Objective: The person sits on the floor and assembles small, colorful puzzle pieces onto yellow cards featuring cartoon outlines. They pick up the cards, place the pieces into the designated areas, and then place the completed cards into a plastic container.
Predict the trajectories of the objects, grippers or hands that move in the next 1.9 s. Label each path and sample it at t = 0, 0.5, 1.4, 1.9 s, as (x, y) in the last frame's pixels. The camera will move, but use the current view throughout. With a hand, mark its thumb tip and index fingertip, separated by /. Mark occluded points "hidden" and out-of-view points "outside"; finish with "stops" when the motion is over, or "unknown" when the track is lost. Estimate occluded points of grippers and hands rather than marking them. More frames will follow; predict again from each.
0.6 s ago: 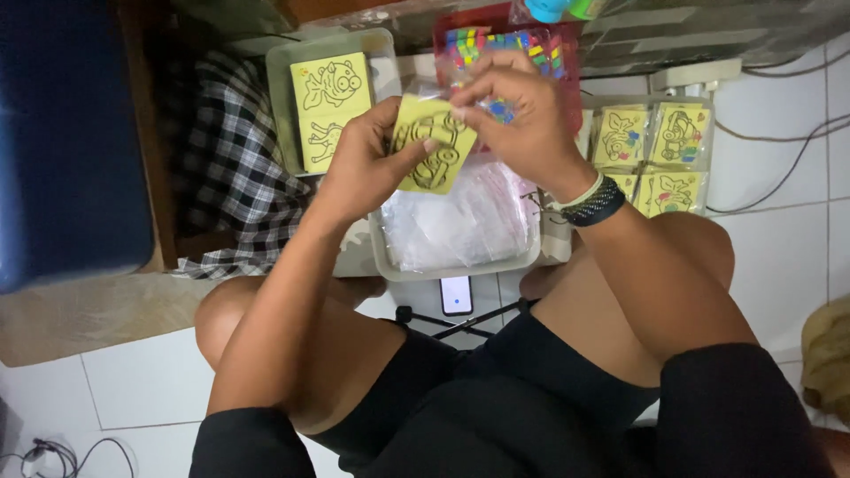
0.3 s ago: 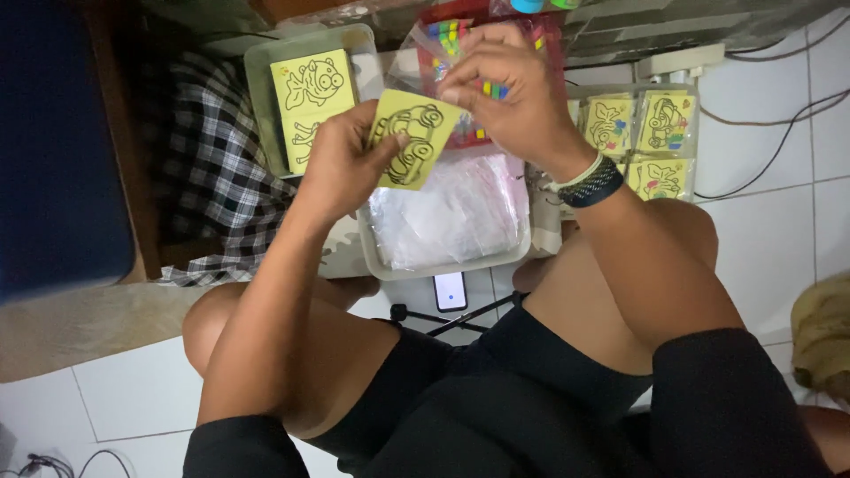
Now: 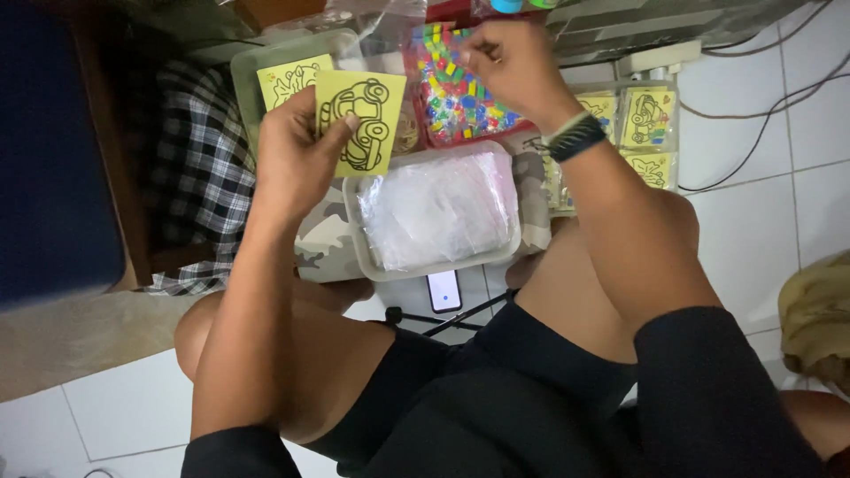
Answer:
yellow card with car outline: (359, 123) (335, 114) (400, 132) (402, 137)
clear plastic sleeve: (373, 35) (350, 23) (429, 81) (418, 92)
small packet of colorful pieces: hidden hidden (437, 59) (422, 81)
left hand: (352, 125)/(353, 109) (325, 116)/(323, 100) (388, 138)/(391, 125) (391, 142)/(395, 131)
right hand: (467, 59)/(462, 54) (481, 82)/(482, 81) (449, 63)/(450, 30) (443, 77)/(418, 53)

